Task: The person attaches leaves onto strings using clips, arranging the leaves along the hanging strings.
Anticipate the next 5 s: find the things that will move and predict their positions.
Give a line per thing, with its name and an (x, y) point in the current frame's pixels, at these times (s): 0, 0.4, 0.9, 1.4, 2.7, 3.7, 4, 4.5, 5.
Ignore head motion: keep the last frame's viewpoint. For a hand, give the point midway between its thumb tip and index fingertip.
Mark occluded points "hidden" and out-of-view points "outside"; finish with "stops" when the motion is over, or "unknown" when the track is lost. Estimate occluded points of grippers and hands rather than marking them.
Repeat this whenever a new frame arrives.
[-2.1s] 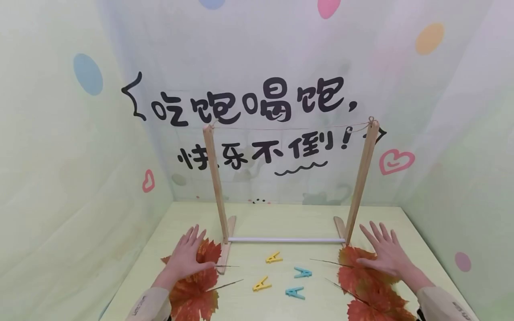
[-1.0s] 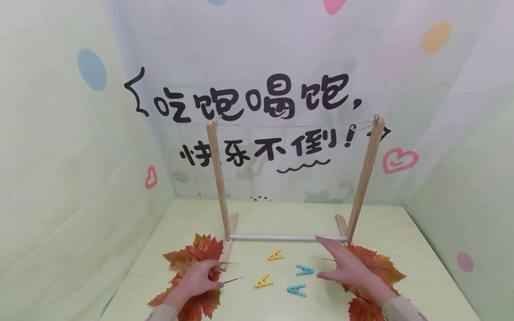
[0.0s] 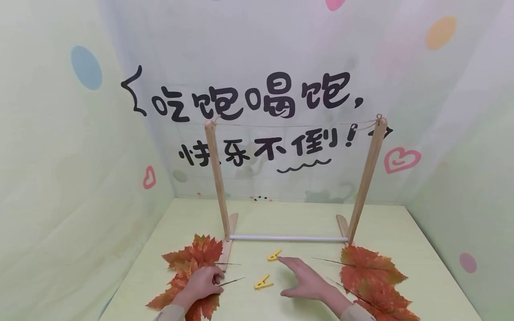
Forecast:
red-orange maple leaf: (193, 303) (193, 301) (192, 301) (187, 299) (205, 263) (227, 235) (233, 218) (240, 204) (235, 195)
yellow clothespin: (263, 284) (263, 284) (263, 284) (262, 283) (274, 265) (287, 224) (283, 203) (281, 180) (268, 160)
left hand: (217, 283) (216, 285) (216, 280) (211, 275) (217, 237) (229, 207) (230, 194) (234, 182) (229, 169)
right hand: (271, 273) (265, 276) (257, 274) (259, 278) (272, 261) (284, 223) (279, 202) (276, 179) (265, 159)

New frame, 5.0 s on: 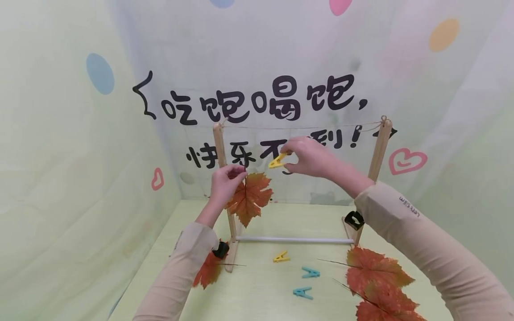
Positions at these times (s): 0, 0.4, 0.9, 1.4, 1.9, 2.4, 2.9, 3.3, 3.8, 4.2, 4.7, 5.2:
red-orange maple leaf: (247, 196) (251, 184) (251, 178) (255, 178) (256, 177) (256, 175) (254, 175) (253, 175) (252, 175) (250, 177) stops
yellow clothespin: (278, 161) (272, 148) (263, 131) (263, 124) (260, 122) (257, 124) (253, 125) stops
left hand: (238, 171) (239, 159) (240, 150) (243, 150) (243, 149) (243, 148) (241, 148) (241, 149) (241, 149) (240, 151) (237, 153) (234, 172)
right hand: (275, 161) (268, 149) (262, 128) (261, 121) (258, 120) (255, 121) (250, 122) (249, 121) (251, 120) (260, 125) (271, 134) (285, 160)

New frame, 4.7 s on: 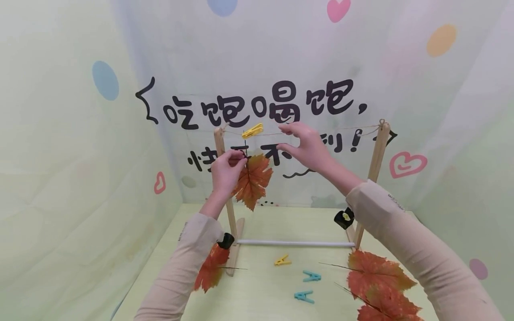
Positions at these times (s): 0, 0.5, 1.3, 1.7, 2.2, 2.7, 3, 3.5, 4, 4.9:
red-orange maple leaf: (210, 267) (210, 267) (210, 267) (210, 267) (210, 267) (210, 267) (210, 267) (204, 247) (198, 250) (204, 243)
left hand: (237, 157) (234, 175) (225, 222) (226, 238) (226, 256) (223, 266) (222, 266) (220, 267) (220, 268) (229, 254)
right hand: (269, 138) (283, 163) (287, 205) (284, 224) (276, 244) (278, 250) (278, 253) (277, 254) stops

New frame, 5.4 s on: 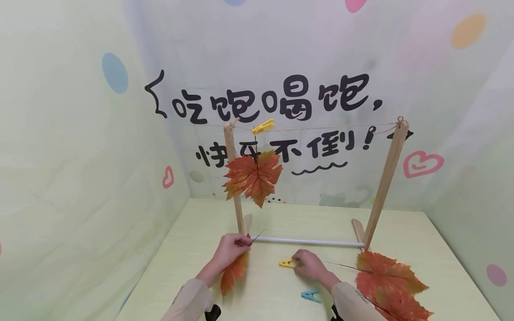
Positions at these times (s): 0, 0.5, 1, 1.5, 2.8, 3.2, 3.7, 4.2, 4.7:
red-orange maple leaf: (232, 269) (244, 265) (255, 252) (262, 242) (284, 202) (284, 190) (284, 184) stops
yellow clothespin: (288, 263) (293, 260) (304, 246) (307, 223) (316, 153) (310, 141) (300, 127) (296, 121) (292, 122)
left hand: (243, 245) (249, 237) (258, 229) (264, 217) (280, 172) (278, 159) (276, 153) stops
right hand: (284, 263) (289, 257) (299, 243) (303, 222) (314, 153) (306, 142) (296, 126) (293, 120) (289, 119)

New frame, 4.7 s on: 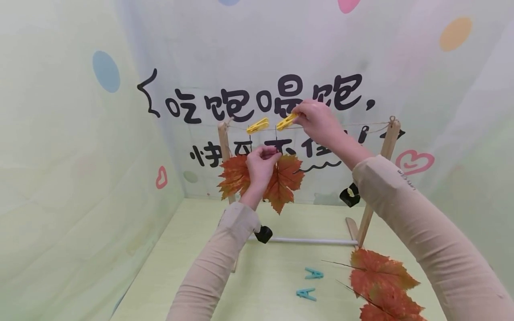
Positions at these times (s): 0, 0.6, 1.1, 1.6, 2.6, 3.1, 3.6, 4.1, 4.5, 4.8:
left hand: (270, 150) (269, 150) (269, 152) (268, 153) (276, 178) (288, 200) (309, 224) (330, 243) (340, 263) (343, 276)
right hand: (283, 119) (279, 121) (279, 120) (285, 124) (326, 179) (341, 209) (354, 231) (356, 248) (357, 256) (362, 258)

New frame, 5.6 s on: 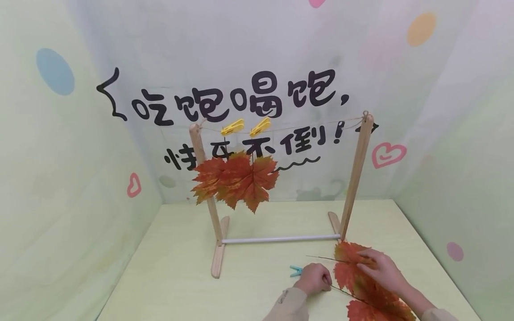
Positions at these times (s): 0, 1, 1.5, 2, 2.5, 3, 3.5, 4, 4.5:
red-orange maple leaf: (377, 305) (359, 289) (343, 277) (308, 253) (266, 250) (258, 255) (257, 264) (256, 266) (259, 262)
blue clothespin: (296, 271) (296, 271) (296, 271) (296, 271) (296, 271) (296, 271) (298, 269) (298, 269) (305, 262)
left hand: (321, 285) (324, 255) (316, 232) (285, 216) (251, 216) (244, 223) (246, 231) (244, 234) (247, 231)
right hand: (346, 258) (357, 238) (349, 224) (326, 229) (300, 250) (288, 267) (282, 271) (283, 272) (290, 262)

